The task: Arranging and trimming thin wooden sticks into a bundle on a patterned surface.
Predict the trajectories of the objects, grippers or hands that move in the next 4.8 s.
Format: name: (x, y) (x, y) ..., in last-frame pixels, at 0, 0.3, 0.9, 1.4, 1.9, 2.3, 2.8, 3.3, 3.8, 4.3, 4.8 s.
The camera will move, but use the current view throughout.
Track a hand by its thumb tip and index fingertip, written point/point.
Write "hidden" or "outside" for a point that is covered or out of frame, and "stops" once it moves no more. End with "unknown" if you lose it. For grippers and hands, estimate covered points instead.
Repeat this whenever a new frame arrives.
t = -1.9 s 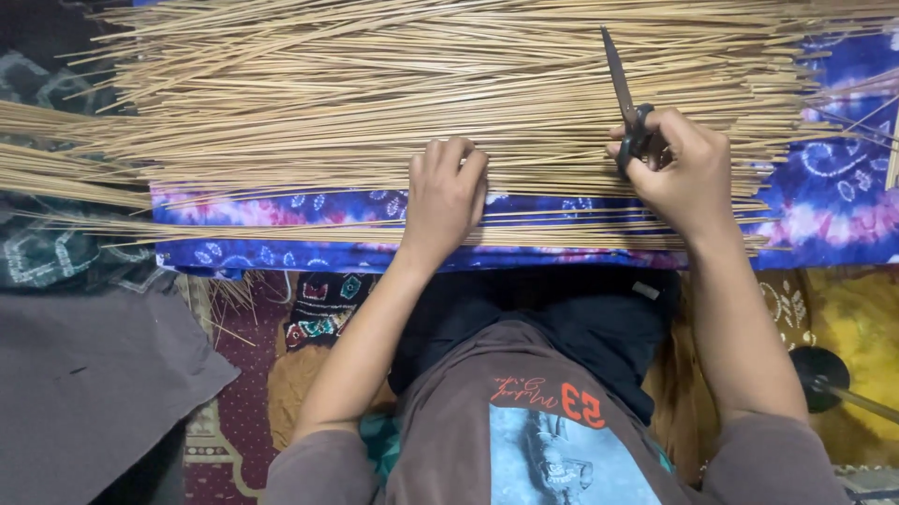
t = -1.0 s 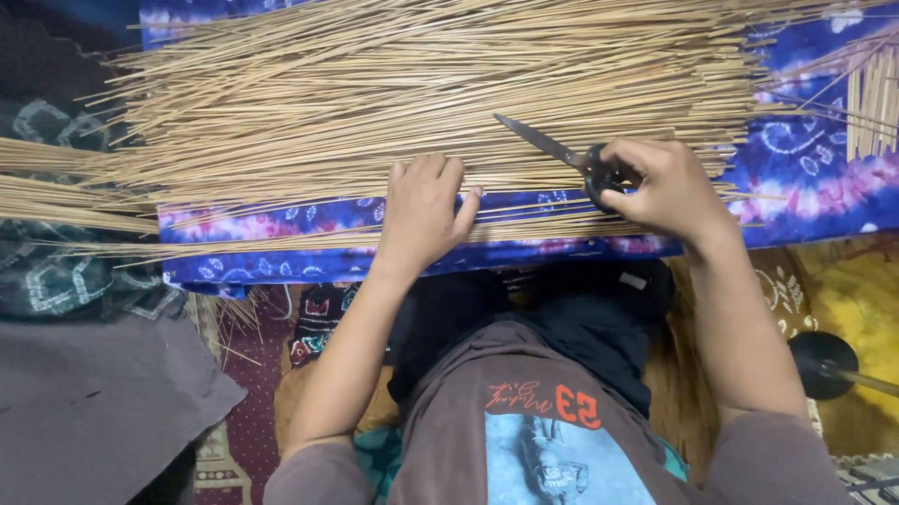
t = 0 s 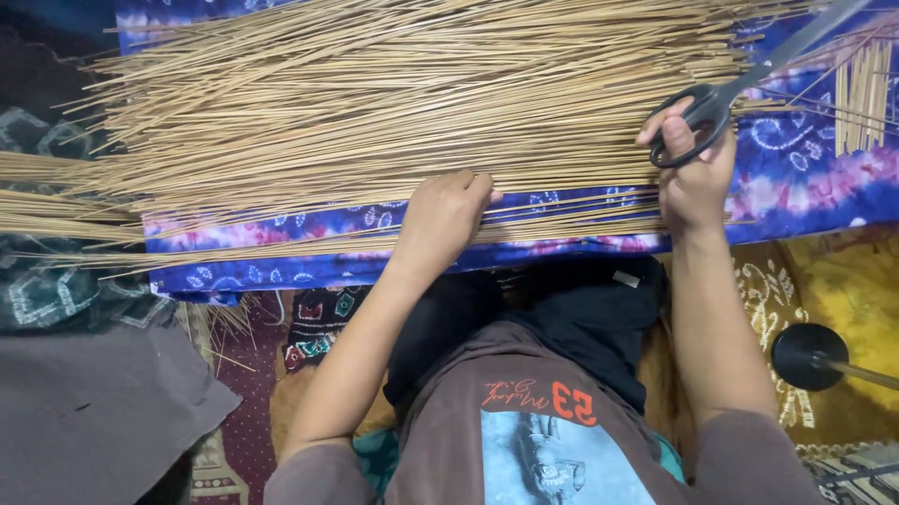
black-handled scissors: (744, 81) (655, 113) (717, 126) (594, 156) (614, 148) (604, 146) (599, 153) (594, 206) (509, 277) (490, 255) (488, 252)
long thin wooden stick: hidden hidden (473, 194) (548, 195) (571, 190) (577, 190) (561, 189) (558, 195) (574, 189) stops
left hand: (492, 190)/(484, 192) (487, 191)/(484, 191) (429, 195)/(415, 202) (516, 193)/(498, 195) (488, 197)/(477, 202) (463, 203)/(452, 205) (438, 204)/(437, 203) (458, 207)/(445, 214) (464, 207)/(447, 216) (461, 208)/(445, 219) (459, 212)/(443, 225)
right hand: (671, 117)/(670, 115) (594, 166)/(615, 153) (725, 170)/(716, 155) (611, 187)/(598, 176) (617, 186)/(619, 177) (629, 180)/(614, 165) (629, 180)/(619, 166) (591, 241)/(585, 250) (513, 306)/(513, 329) (490, 278)/(493, 306) (487, 274)/(490, 304)

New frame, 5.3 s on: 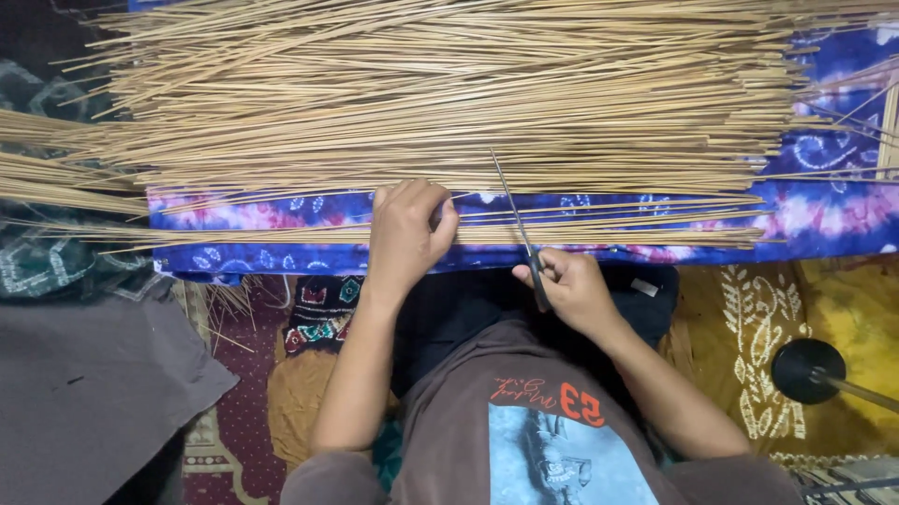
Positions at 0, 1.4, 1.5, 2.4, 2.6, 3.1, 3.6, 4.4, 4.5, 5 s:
black-handled scissors: (527, 241) (627, 166) (636, 165) (671, 128) (619, 64) (577, 44) stops
left hand: (451, 204)/(450, 207) (445, 194)/(442, 185) (455, 193)/(454, 184) (539, 200)/(540, 195) (503, 205)/(503, 195) (418, 207)/(427, 186) (426, 216)/(426, 204) (479, 199)/(484, 206) (455, 204)/(460, 210) (459, 227)/(470, 223)
right hand: (517, 270)/(539, 291) (616, 210)/(634, 202) (624, 209)/(641, 202) (653, 169)/(677, 157) (631, 95)/(644, 71) (599, 99)/(603, 92) (585, 203)/(584, 183) (584, 198)/(590, 190) (597, 198)/(598, 192) (567, 211)/(562, 208)

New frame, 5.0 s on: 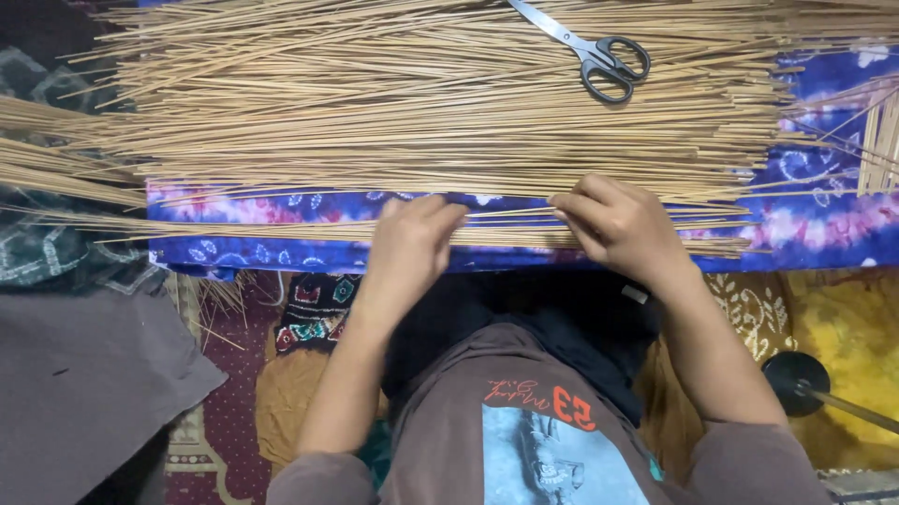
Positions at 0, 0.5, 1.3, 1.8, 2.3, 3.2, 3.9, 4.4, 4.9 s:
left hand: (457, 224)/(468, 220) (448, 209)/(446, 205) (430, 189)/(425, 187) (451, 174)/(449, 142) (459, 222)/(459, 221) (423, 183)/(417, 177) (471, 190)/(454, 189) (478, 192)/(454, 205) (495, 200)/(466, 209)
right hand: (565, 210)/(560, 207) (570, 199)/(565, 194) (612, 190)/(619, 161) (610, 159)/(606, 156) (610, 173)/(606, 171) (599, 189)/(594, 191) (628, 189)/(630, 177) (741, 148)/(720, 137) (663, 168)/(661, 153)

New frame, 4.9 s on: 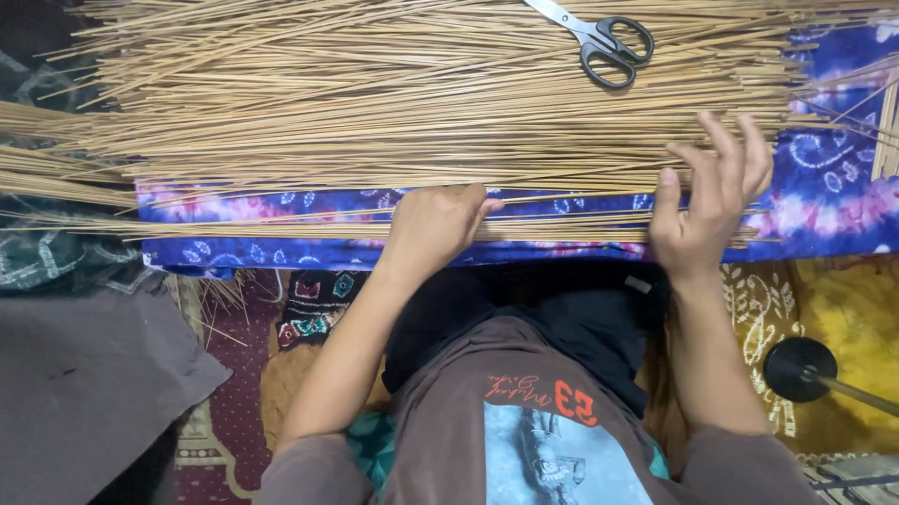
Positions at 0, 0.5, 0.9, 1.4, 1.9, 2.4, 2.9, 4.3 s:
long thin wooden stick: (478, 202) (509, 188) (562, 190) (607, 197) (632, 198) (658, 200) (667, 200) (669, 191)
left hand: (494, 200)/(466, 209) (472, 188)/(447, 199) (514, 192)/(484, 200) (504, 201)/(503, 206) (477, 206)/(477, 209) (477, 215)/(475, 220) (483, 217)/(473, 219) (474, 212)/(458, 221)
right hand: (666, 167)/(664, 151) (687, 185)/(679, 177) (614, 200)/(613, 180) (587, 210)/(581, 188) (573, 205)/(572, 205) (559, 219)/(559, 205) (549, 215)/(547, 219) (621, 75)/(636, 54)

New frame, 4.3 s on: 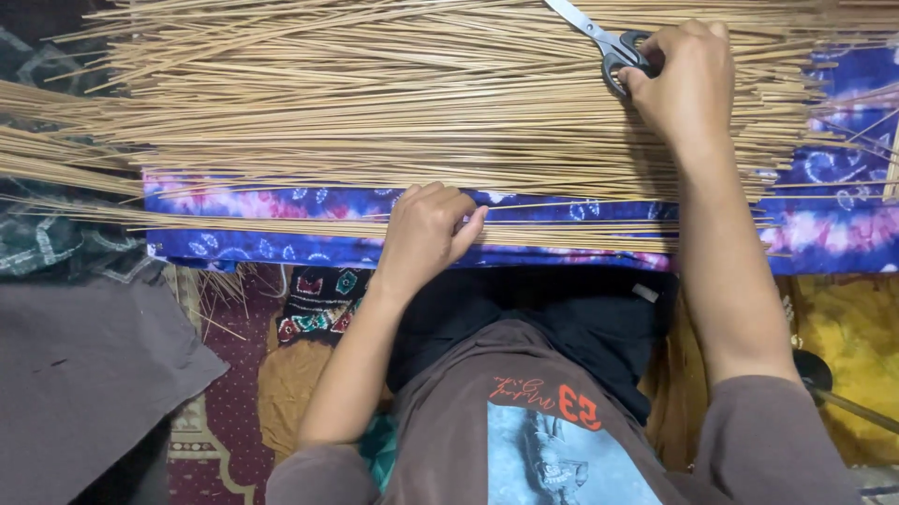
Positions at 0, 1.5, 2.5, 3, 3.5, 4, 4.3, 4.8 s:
black-handled scissors: (605, 41) (509, 249) (513, 246) (520, 244) (522, 214) (535, 124) (499, 109) (499, 109)
short thin wooden stick: hidden hidden hidden (441, 185) (397, 177) (429, 187) (382, 206) (423, 197)
left hand: (482, 211)/(466, 220) (492, 207)/(475, 217) (488, 211)/(475, 227) (435, 187)/(439, 188) (393, 182)/(400, 182) (434, 189)/(441, 185) (444, 202)/(446, 190) (475, 203)/(482, 201)
right hand: (632, 75)/(648, 54) (504, 276)/(502, 307) (503, 271)/(506, 306) (507, 270)/(538, 285) (514, 243)/(511, 270) (534, 164)/(559, 156) (552, 126)/(556, 119) (562, 210)/(560, 194)

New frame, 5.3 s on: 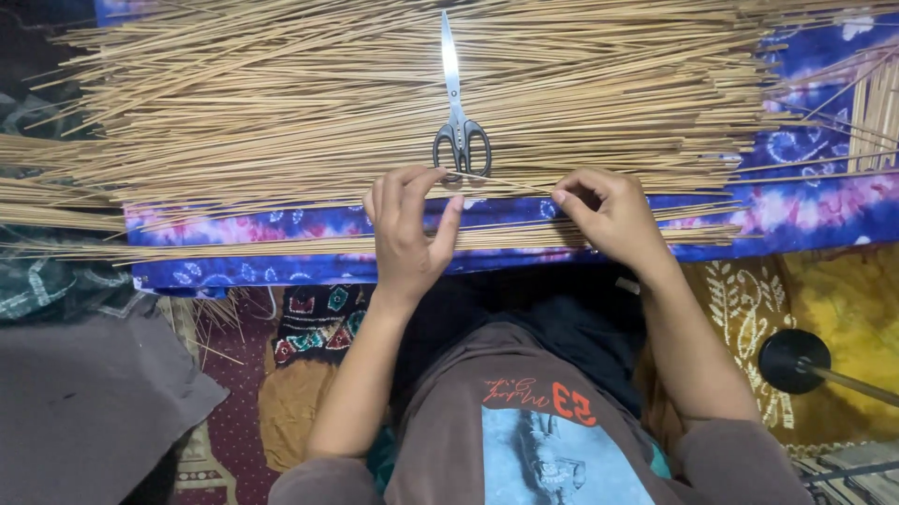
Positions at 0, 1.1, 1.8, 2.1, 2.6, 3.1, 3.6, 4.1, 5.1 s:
short thin wooden stick: (442, 173) (449, 212) (414, 218) (414, 218) (414, 218) (414, 218) (414, 218) hidden hidden
long thin wooden stick: hidden hidden hidden hidden hidden (462, 237) (480, 229) (474, 213) (499, 232)
left hand: (464, 195)/(448, 169) (494, 202)/(494, 201) (388, 208)/(399, 200) (344, 208)/(361, 200) (338, 196)/(340, 176) (416, 243)/(419, 240) (411, 236)/(416, 231) (439, 222)/(418, 229) (502, 241)/(470, 247)
right hand: (558, 199)/(553, 198) (531, 201)/(540, 194) (585, 189)/(581, 182) (562, 186)/(560, 187) (569, 192)/(567, 191) (564, 241)/(561, 229) (569, 233)/(571, 221) (564, 217)/(567, 216) (709, 176)/(682, 163)

